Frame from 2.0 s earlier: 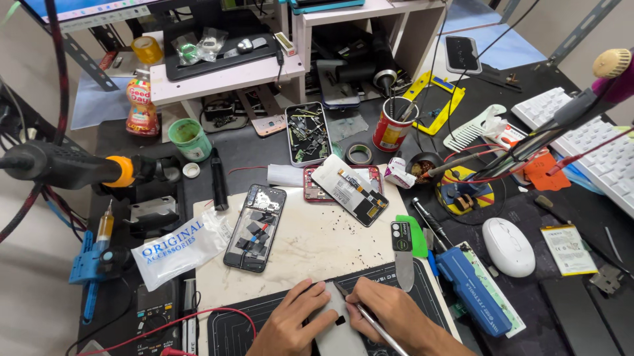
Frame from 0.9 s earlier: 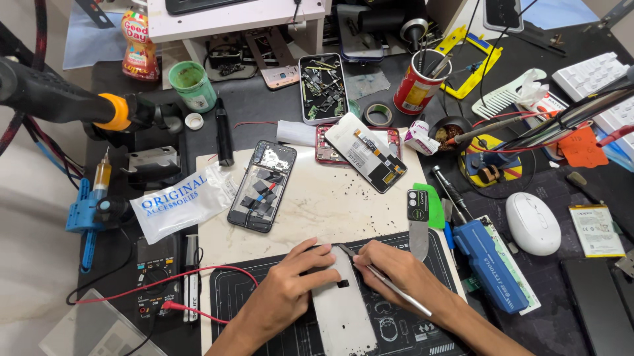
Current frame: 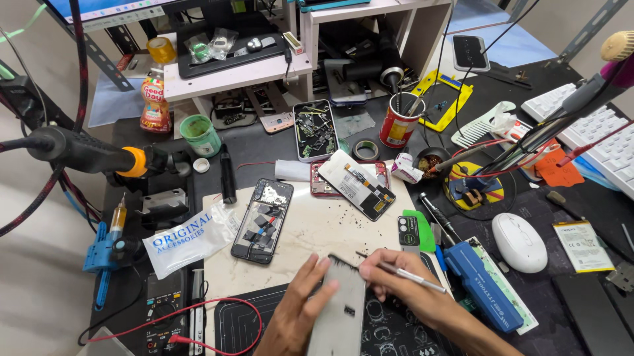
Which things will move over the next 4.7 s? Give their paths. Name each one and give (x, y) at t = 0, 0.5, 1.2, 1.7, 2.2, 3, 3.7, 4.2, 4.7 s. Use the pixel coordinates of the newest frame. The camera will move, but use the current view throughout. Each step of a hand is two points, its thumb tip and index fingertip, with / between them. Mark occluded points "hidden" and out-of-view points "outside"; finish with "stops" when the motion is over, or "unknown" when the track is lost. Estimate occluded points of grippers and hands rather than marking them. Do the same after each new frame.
gray phone frame panel: (337, 311) (326, 313) (318, 315) (308, 308) (306, 308) (309, 312) (339, 294) (342, 296) (338, 300)
silver craft knife: (403, 273) (394, 302) (375, 302) (378, 303) (383, 293) (398, 291) (422, 281) (423, 313) (406, 322)
left hand: (332, 317)/(331, 284) (355, 337)/(323, 295) (348, 334)/(317, 281) (334, 325)/(304, 267) (329, 330)/(304, 271) (343, 334)/(302, 282) (321, 286)/(320, 256) (359, 331)/(346, 272) (365, 329)/(338, 277)
right hand: (365, 270)/(363, 277) (358, 281)/(360, 283) (366, 298)/(364, 286) (364, 296)/(366, 287) (375, 294)/(370, 275) (361, 291)/(353, 291) (381, 278)/(382, 280) (395, 286)/(386, 270) (380, 309)/(383, 299)

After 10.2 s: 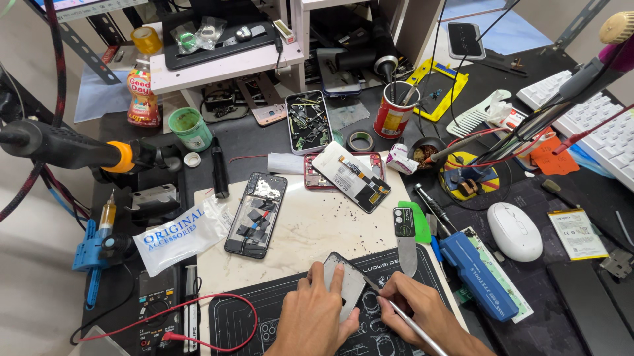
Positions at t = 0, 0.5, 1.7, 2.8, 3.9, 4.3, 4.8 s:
right hand: (380, 306)/(388, 298) (380, 306)/(389, 299) (384, 306)/(390, 299) (381, 307)/(387, 296) (381, 296)/(384, 282) stops

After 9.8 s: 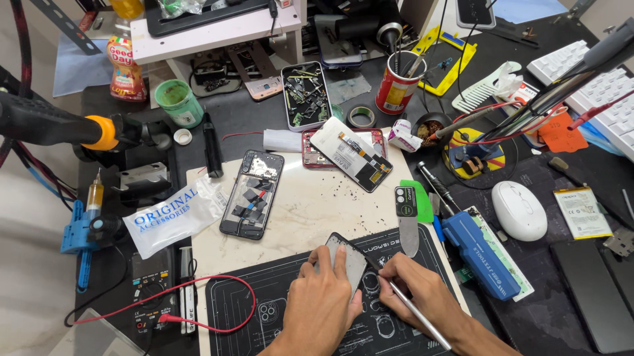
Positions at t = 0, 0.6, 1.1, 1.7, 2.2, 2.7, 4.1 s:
gray phone frame panel: (339, 275) (338, 278) (336, 275) (333, 262) (336, 269) (343, 279) (333, 285)
silver craft knife: (408, 303) (405, 302) (404, 300) (416, 259) (397, 270) (393, 285) (405, 270)
left hand: (360, 301)/(335, 248) (360, 301)/(335, 250) (356, 300)/(335, 248) (356, 293)/(347, 237) (351, 292)/(343, 242) (338, 307)/(337, 253) (358, 313)/(348, 257)
right hand: (380, 288)/(387, 278) (381, 290)/(388, 280) (379, 287)/(385, 274) (374, 254)/(379, 251) (376, 261)/(377, 252) (372, 279)/(378, 269) (383, 265)/(394, 258)

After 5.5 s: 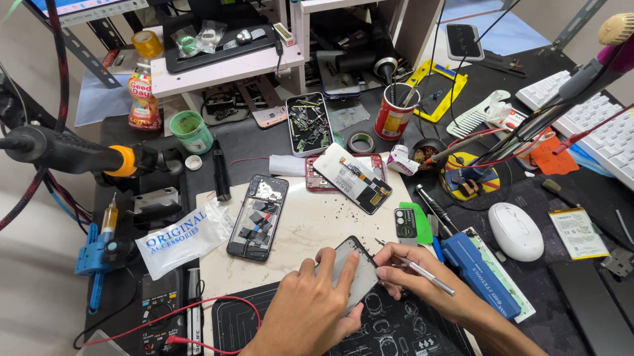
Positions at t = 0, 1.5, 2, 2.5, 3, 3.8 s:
gray phone frame panel: (335, 283) (347, 293) (350, 302) (362, 323) (369, 326) (334, 292)
silver craft knife: (417, 268) (428, 290) (451, 268) (461, 282) (459, 294) (453, 303)
left hand: (356, 315)/(347, 255) (366, 328)/(357, 264) (366, 345)/(370, 278) (346, 332)/(395, 316) (348, 342)/(399, 341) (336, 324)/(351, 288)
right hand: (378, 272)/(376, 274) (390, 264)/(395, 264) (416, 234)/(411, 262) (409, 271)/(413, 298) (416, 303)/(426, 321) (401, 278)/(393, 303)

